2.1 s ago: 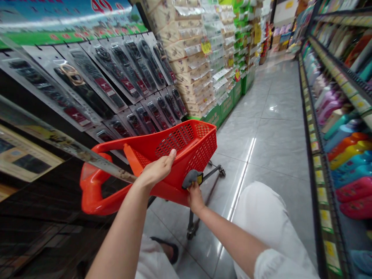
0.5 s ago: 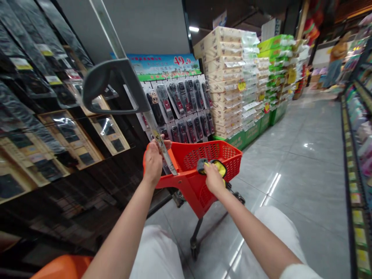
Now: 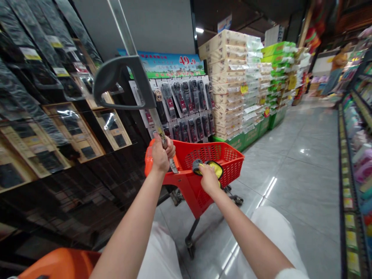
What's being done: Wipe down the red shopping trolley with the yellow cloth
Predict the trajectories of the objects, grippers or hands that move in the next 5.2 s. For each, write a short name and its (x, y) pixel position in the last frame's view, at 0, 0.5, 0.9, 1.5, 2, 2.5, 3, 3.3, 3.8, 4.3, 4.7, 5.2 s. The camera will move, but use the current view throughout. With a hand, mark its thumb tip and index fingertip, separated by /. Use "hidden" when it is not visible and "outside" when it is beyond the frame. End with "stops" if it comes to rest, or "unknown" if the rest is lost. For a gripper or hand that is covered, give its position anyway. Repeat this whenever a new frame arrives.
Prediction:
yellow and grey cloth: (208, 167) (224, 166) (206, 168) (195, 176) (212, 174) (235, 160) (208, 176) (200, 177) (224, 174) (210, 181) (208, 185) (192, 169)
left hand: (155, 131)/(168, 148) (153, 132)/(167, 149) (157, 133)/(170, 149) (157, 133)/(171, 149) (158, 131)/(170, 148) (163, 133)/(175, 149) (162, 133)/(175, 149) (164, 131)/(175, 147) (167, 130)/(175, 145) (171, 129)/(179, 143) stops
right hand: (205, 176)/(196, 169) (223, 172)/(214, 165) (208, 163)/(200, 151) (197, 177)/(188, 169) (217, 175)/(208, 168) (239, 167)/(233, 159) (212, 183)/(203, 175) (204, 185)/(195, 176) (225, 171)/(223, 164) (213, 177)/(211, 169) (210, 179)/(210, 172) (193, 177)/(188, 166)

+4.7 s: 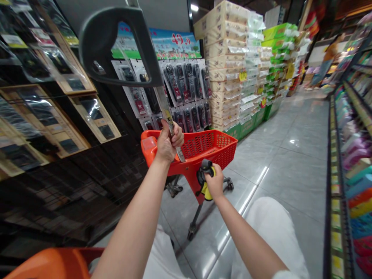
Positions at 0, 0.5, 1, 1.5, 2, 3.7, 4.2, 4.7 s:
red shopping trolley: (194, 160) (195, 159) (191, 161) (190, 160) (191, 158) (199, 152) (198, 153) (197, 154)
yellow and grey cloth: (205, 177) (189, 162) (193, 166) (193, 179) (193, 191) (213, 192) (207, 199) (201, 207)
left hand: (163, 116)/(174, 133) (162, 118)/(174, 135) (161, 121)/(174, 136) (162, 118)/(175, 135) (166, 116)/(177, 132) stops
right hand: (208, 171)/(207, 164) (189, 170)/(184, 159) (189, 162)/(191, 158) (196, 188)/(190, 174) (196, 191)/(199, 175) (214, 180)/(214, 173) unknown

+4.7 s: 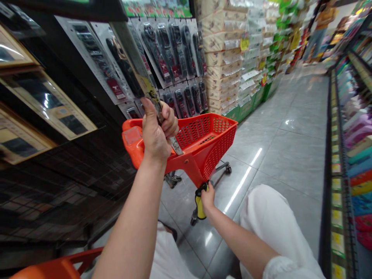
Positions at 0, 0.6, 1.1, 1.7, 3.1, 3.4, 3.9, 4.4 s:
red shopping trolley: (194, 150) (194, 151) (195, 150) (193, 147) (192, 159) (187, 158) (176, 161) (177, 159)
yellow and grey cloth: (201, 201) (197, 195) (196, 183) (189, 166) (168, 145) (174, 155) (155, 132) (93, 26)
left hand: (142, 90)/(164, 118) (140, 88)/(163, 118) (141, 90)/(163, 117) (144, 91)/(165, 117) (137, 94)/(167, 112) (121, 119)/(151, 128) (125, 135)/(142, 140) (161, 151)/(167, 138)
right hand: (203, 190)/(204, 180) (198, 187)/(201, 181) (198, 184)/(198, 177) (190, 175)/(187, 165) (166, 144)/(173, 127) (169, 154)/(162, 146) (149, 133)/(144, 122) (97, 29)/outside

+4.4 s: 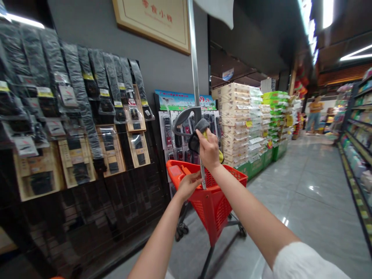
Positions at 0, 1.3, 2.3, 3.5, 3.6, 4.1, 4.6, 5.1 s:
red shopping trolley: (209, 190) (211, 191) (209, 185) (214, 184) (213, 184) (214, 184) (217, 186) (219, 186)
yellow and grey cloth: (202, 137) (205, 164) (215, 203) (228, 200) (227, 202) (235, 214) (240, 196) (249, 193)
left hand: (206, 180)/(207, 174) (201, 177)/(206, 172) (186, 178)/(187, 170) (202, 178)/(205, 175) (202, 178)/(205, 175) (204, 177)/(206, 175) (216, 178)/(214, 176) (205, 171)/(204, 175)
right hand: (203, 138)/(195, 129) (207, 171)/(198, 165) (214, 192)/(213, 186) (230, 196)/(227, 189) (228, 197)/(225, 190) (235, 195)/(235, 190) (237, 191)/(234, 184) (244, 186)/(242, 185)

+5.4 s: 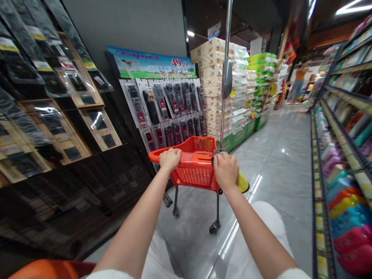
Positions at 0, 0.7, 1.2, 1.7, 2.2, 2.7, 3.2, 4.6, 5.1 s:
red shopping trolley: (193, 163) (192, 162) (194, 163) (193, 164) (194, 163) (197, 160) (202, 158) (204, 156) (205, 157)
yellow and grey cloth: (234, 175) (213, 166) (212, 154) (206, 160) (195, 157) (233, 153) (225, 162) (223, 175) (236, 158)
left hand: (179, 150)/(180, 152) (184, 150)/(183, 155) (184, 151)/(183, 156) (185, 150)/(185, 156) (184, 143)/(191, 152) (191, 145)/(190, 153) (205, 148)/(199, 155) (210, 149)/(205, 154) (214, 147)/(207, 153)
right hand: (216, 156)/(216, 157) (211, 154)/(208, 143) (213, 153)/(216, 149) (207, 164)/(203, 155) (191, 166)/(185, 158) (231, 149)/(229, 148) (227, 161)/(226, 158) (221, 173)/(223, 169) (235, 155)/(237, 151)

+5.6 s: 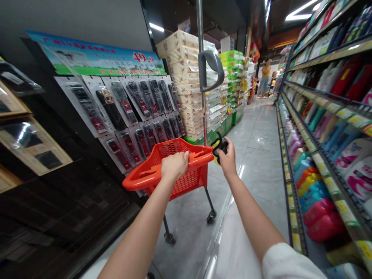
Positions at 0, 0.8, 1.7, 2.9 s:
red shopping trolley: (177, 168) (172, 173) (171, 175) (175, 171)
yellow and grey cloth: (219, 149) (211, 152) (187, 176) (205, 152)
left hand: (189, 153)/(184, 161) (171, 163)/(176, 165) (174, 159)/(177, 168) (169, 155)/(174, 164)
right hand: (217, 151)/(219, 141) (208, 157)/(206, 150) (184, 179)/(185, 171) (200, 157)/(196, 152)

